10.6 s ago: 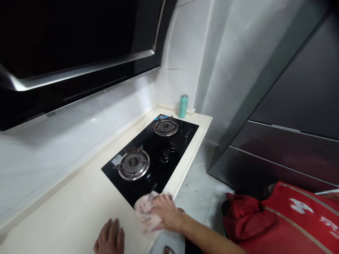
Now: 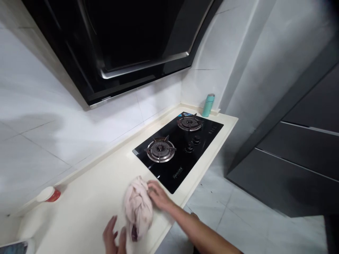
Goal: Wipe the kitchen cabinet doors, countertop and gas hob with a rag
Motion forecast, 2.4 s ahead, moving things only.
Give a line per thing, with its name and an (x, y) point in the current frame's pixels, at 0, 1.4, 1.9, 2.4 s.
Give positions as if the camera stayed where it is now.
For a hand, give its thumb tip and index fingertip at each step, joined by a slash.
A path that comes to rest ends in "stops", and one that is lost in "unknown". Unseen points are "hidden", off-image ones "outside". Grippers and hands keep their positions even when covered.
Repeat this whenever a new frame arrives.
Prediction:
pale pink rag: (138, 207) (163, 175) hidden hidden
right hand: (152, 190)/(149, 189) (183, 175)/(180, 168) (180, 172)/(180, 166) (182, 175)/(181, 168)

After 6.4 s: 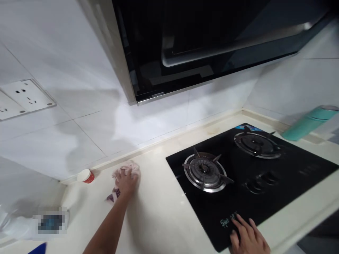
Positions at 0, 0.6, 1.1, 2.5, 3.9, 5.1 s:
pale pink rag: (125, 180) (188, 250) (171, 216) (152, 193) (210, 212) (108, 206)
left hand: (135, 175)/(131, 170) outside (186, 227)/(185, 209) (161, 192)/(159, 181) (220, 215)/(222, 205) (113, 200)/(111, 192)

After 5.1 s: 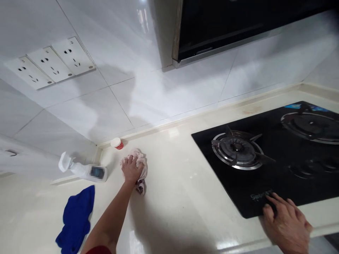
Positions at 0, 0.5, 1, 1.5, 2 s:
pale pink rag: (136, 167) (181, 200) (225, 228) (137, 252) (164, 234)
left hand: (140, 164)/(137, 158) (193, 202)/(190, 191) outside/(243, 235) outside/(145, 253) (159, 251)/(173, 243)
right hand: (266, 205)/(265, 197) (266, 203)/(263, 195) outside outside outside

